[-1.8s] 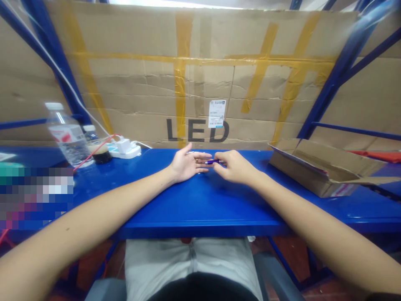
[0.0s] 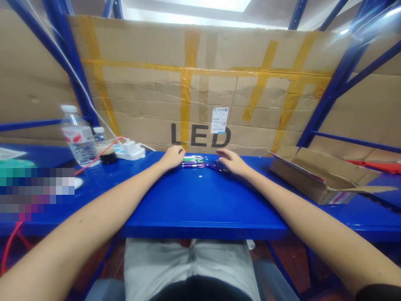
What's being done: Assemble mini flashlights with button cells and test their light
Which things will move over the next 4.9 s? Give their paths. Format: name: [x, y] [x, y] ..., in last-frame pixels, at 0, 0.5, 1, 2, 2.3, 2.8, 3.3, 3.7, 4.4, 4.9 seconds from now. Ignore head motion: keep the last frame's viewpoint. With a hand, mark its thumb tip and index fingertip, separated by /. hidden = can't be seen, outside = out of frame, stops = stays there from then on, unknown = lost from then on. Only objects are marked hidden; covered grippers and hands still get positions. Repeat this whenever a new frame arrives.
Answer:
bunch of small dark flashlight parts: [223, 166] [232, 165] [240, 166] [240, 166] [240, 166] [240, 166] [230, 173] hidden hidden hidden
purple mini flashlight: [213, 167] [213, 167] [207, 173] [197, 170] [197, 170] [193, 170] [194, 167] stops
left hand: [184, 151]/[185, 155] [182, 151]/[184, 154] [177, 148]/[179, 152] [172, 154]/[171, 158] [174, 155]/[173, 158] stops
right hand: [220, 158]/[215, 151] [235, 165]/[226, 167] [211, 173]/[209, 173] [231, 157]/[231, 160] [234, 156]/[234, 160] [199, 172]/[194, 168] [227, 172]/[225, 172] [227, 161]/[235, 160] [235, 165]/[233, 165] [249, 142]/[253, 145]

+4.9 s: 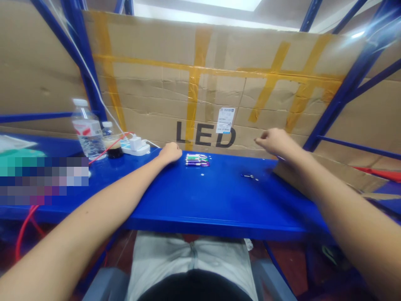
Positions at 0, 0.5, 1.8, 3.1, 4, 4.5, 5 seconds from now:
left hand: [180, 153]/[180, 155] [180, 153]/[180, 156] [196, 159]/[196, 157] [196, 158]/[199, 157] [203, 165]/[204, 164] [201, 166]/[200, 169] [196, 166]/[199, 170]
right hand: [253, 143]/[257, 147] [244, 175]/[240, 172] unknown

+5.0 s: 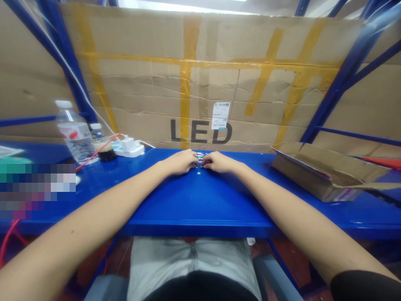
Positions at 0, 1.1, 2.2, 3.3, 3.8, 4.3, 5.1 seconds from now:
purple mini flashlight: [199, 164] [197, 161] [199, 157] [202, 153] [202, 152] [202, 153] [197, 157]
left hand: [193, 165]/[196, 169] [186, 165]/[187, 164] [198, 158]/[197, 157] [200, 156]/[198, 158] [199, 155]/[198, 156] [201, 155]/[198, 159] [192, 159]/[192, 158]
right hand: [205, 167]/[203, 168] [206, 169]/[207, 167] [199, 160]/[198, 161] [199, 157]/[203, 153] [199, 154]/[203, 152] [200, 156]/[205, 153] [203, 160]/[204, 160]

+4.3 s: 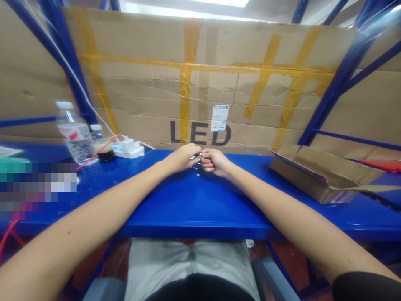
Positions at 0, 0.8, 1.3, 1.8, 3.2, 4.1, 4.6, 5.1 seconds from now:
purple mini flashlight: [201, 155] [196, 159] [196, 165] [196, 168] [182, 171] stops
blue-violet mini flashlight: hidden hidden hidden hidden hidden [195, 162] [196, 161] [201, 153]
left hand: [200, 157]/[197, 160] [191, 161]/[192, 160] [193, 173]/[193, 169] [197, 169]/[201, 167] [184, 169]/[184, 166] [185, 160]/[187, 160] [187, 160]/[187, 160] [198, 155]/[202, 153]
right hand: [200, 158]/[204, 154] [203, 162]/[204, 162] [202, 165]/[203, 165] [207, 168]/[206, 168] [200, 172]/[204, 170] [210, 185]/[212, 180] [205, 164]/[206, 161] [202, 158]/[207, 161]

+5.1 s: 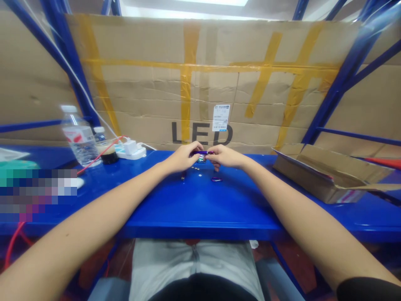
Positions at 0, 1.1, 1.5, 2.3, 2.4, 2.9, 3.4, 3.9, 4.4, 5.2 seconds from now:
blue-violet mini flashlight: [202, 153] [201, 155] [198, 155] [196, 157] [196, 157] [196, 156] [197, 156] [195, 155] [179, 153] [177, 172]
left hand: [200, 156]/[203, 153] [200, 154]/[200, 158] [191, 159]/[194, 160] [182, 163]/[186, 165] [182, 163]/[186, 164] [184, 161]/[186, 165] [184, 161]/[189, 162] [185, 159]/[189, 157] [181, 156]/[177, 154] [179, 168]/[180, 169]
right hand: [203, 158]/[209, 161] [208, 153]/[209, 159] [208, 157]/[211, 163] [207, 160]/[210, 166] [207, 160]/[210, 166] [208, 161]/[211, 166] [207, 161]/[209, 166] [208, 161]/[210, 167] [208, 160]/[210, 166] [204, 164]/[207, 169]

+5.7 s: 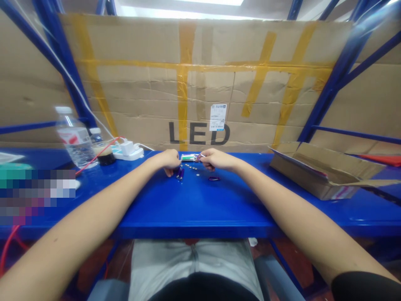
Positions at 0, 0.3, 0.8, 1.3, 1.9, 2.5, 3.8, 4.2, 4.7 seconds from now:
magenta mini flashlight: [199, 158] [196, 153] [200, 150] [199, 146] [199, 151] [199, 156] [217, 172] [214, 175] [211, 176]
left hand: [180, 166]/[179, 168] [188, 157]/[187, 157] [200, 154]/[197, 151] [199, 148]/[197, 146] [201, 150]/[200, 148] [190, 153]/[188, 152] [179, 162]/[181, 163] [185, 165]/[189, 166] [184, 166]/[191, 165]
right hand: [199, 160]/[198, 162] [200, 157]/[202, 155] [198, 149]/[200, 151] [199, 144]/[202, 144] [197, 156]/[198, 156] [209, 158]/[208, 158] [217, 173]/[222, 171] [213, 177]/[214, 176] [214, 160]/[214, 163]

